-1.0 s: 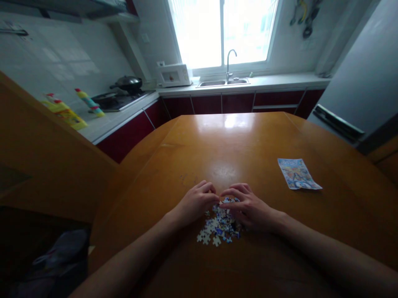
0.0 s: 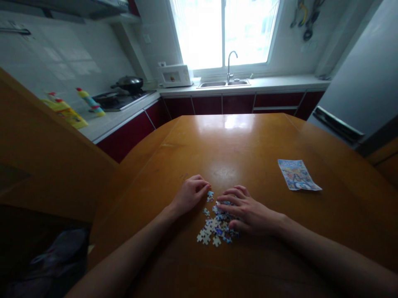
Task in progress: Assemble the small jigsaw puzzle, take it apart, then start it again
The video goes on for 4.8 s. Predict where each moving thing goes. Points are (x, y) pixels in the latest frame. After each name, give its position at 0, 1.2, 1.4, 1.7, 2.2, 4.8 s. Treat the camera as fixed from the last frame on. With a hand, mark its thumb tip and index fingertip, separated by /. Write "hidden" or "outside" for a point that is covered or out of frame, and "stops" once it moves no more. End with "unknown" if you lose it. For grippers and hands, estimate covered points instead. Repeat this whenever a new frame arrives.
left hand: (210, 185)/(211, 190) (221, 213)/(223, 213) (220, 210)/(220, 213) (221, 219)/(224, 213) (214, 211)/(211, 212) (208, 226)/(205, 231)
right hand: (228, 228)/(216, 209) (236, 208)/(226, 212) (234, 210)/(226, 211) (232, 212)/(226, 210) (236, 197)/(236, 200) (231, 209)/(227, 210)

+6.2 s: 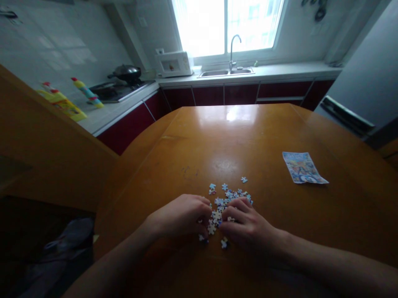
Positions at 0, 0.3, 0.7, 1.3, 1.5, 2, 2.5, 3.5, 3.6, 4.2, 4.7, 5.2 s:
pile of small jigsaw pieces: (224, 213) (226, 216) (228, 216) (229, 216) (229, 216) (229, 216) (231, 216) (230, 216) (231, 217) (234, 213) (232, 210) (235, 216)
dark blue jigsaw piece: hidden hidden hidden hidden (218, 225) (215, 256) stops
left hand: (207, 232)/(203, 227) (213, 227)/(215, 230) (215, 231)/(218, 239) (221, 227)/(228, 223) (220, 234)/(225, 232) (221, 244)/(225, 241) (230, 246)/(223, 245) (223, 217)/(225, 213) (221, 216)/(222, 213) (241, 234)/(237, 238) (251, 240)/(253, 238) (237, 212)/(237, 213)
right hand: (224, 229)/(221, 232) (234, 203)/(229, 205) (237, 199)/(231, 201) (236, 200)/(230, 203) (236, 201)/(230, 203) (235, 201)/(230, 204) (236, 199)/(230, 201) (238, 217)/(240, 213) (247, 222)/(246, 221) (252, 213)/(247, 216) (252, 211)/(247, 209) (256, 202)/(254, 206)

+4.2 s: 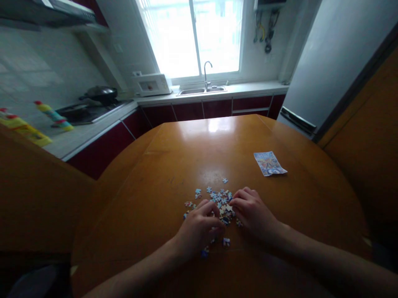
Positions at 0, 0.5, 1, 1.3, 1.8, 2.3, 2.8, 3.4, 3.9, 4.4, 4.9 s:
left hand: (225, 226)/(223, 231) (234, 230)/(235, 228) (221, 209)/(222, 211) (219, 205)/(217, 211) (223, 208)/(226, 208) (225, 222)/(232, 219) (227, 229)/(235, 219) (221, 211)/(228, 206) (217, 206)/(222, 191) (217, 205)/(222, 196) (217, 206)/(220, 189)
right hand: (233, 208)/(230, 210) (233, 206)/(229, 205) (236, 197)/(235, 201) (242, 193)/(239, 194) (231, 209)/(229, 211) (251, 192)/(249, 195) (245, 191)/(235, 188) (243, 190)/(234, 187) (237, 196)/(230, 187) (231, 205)/(225, 195) (237, 193)/(233, 191)

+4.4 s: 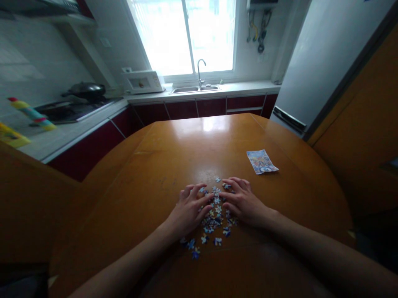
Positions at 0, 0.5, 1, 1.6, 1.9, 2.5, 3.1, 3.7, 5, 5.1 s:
pile of small jigsaw pieces: (214, 214) (214, 214) (212, 215) (208, 216) (209, 216) (206, 217) stops
left hand: (209, 205)/(215, 196) (210, 206)/(212, 188) (203, 199)/(208, 198) (202, 202)/(204, 204) (202, 205)/(208, 201) (198, 207)/(203, 204) (198, 205)/(198, 203) (195, 205)/(197, 202) (201, 202)/(201, 204) (201, 201)/(200, 202)
right hand: (224, 204)/(218, 195) (230, 192)/(226, 190) (234, 194)/(227, 196) (223, 226)/(214, 225) (226, 215)/(217, 215) (215, 214)/(206, 205) (207, 217)/(202, 206) (208, 213)/(205, 198) (211, 210)/(205, 206) (211, 215)/(205, 212)

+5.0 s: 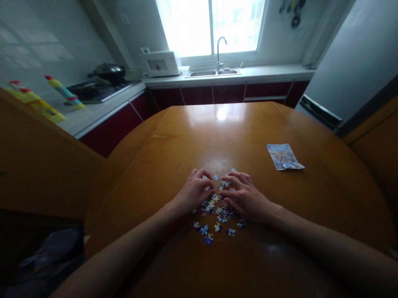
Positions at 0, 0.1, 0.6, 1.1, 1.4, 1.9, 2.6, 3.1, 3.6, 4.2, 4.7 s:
pile of small jigsaw pieces: (218, 205) (218, 205) (222, 204) (224, 204) (224, 204) (224, 204) (224, 201) (224, 202) (228, 203) (228, 203) (223, 200)
left hand: (215, 190)/(214, 191) (215, 188)/(214, 190) (213, 205)/(209, 201) (221, 208)/(217, 210) (219, 209)/(217, 210) (217, 206)/(219, 207) (227, 223)/(230, 214) (226, 215)/(227, 211) (227, 215)/(223, 216) (227, 212)/(225, 214) (208, 184)/(211, 175)
right hand: (226, 199)/(219, 194) (225, 204)/(218, 200) (233, 182)/(229, 184) (234, 180)/(231, 183) (233, 181)/(230, 185) (232, 185)/(228, 186) (236, 211)/(234, 211) (235, 212)/(230, 211) (253, 190)/(252, 191) (256, 200)/(255, 204) (251, 171)/(244, 170)

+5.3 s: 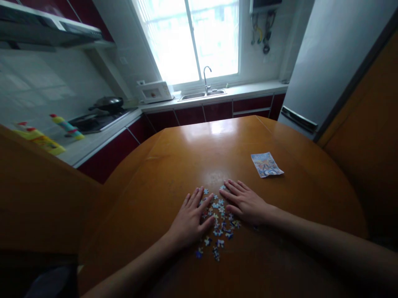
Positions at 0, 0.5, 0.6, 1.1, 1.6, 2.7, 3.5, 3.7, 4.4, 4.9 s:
pale blue jigsaw piece: hidden hidden hidden hidden (212, 186) (203, 179) (213, 174) stops
left hand: (213, 218)/(213, 195) (205, 190)/(206, 179) (202, 188)/(204, 179) (205, 184)/(210, 176) (203, 188)/(210, 179) (202, 182)/(207, 181) (213, 175)/(213, 177) stops
right hand: (226, 209)/(220, 191) (235, 196)/(230, 182) (233, 188)/(229, 178) (225, 195)/(217, 182) (235, 194)/(227, 176) (234, 184)/(229, 178) stops

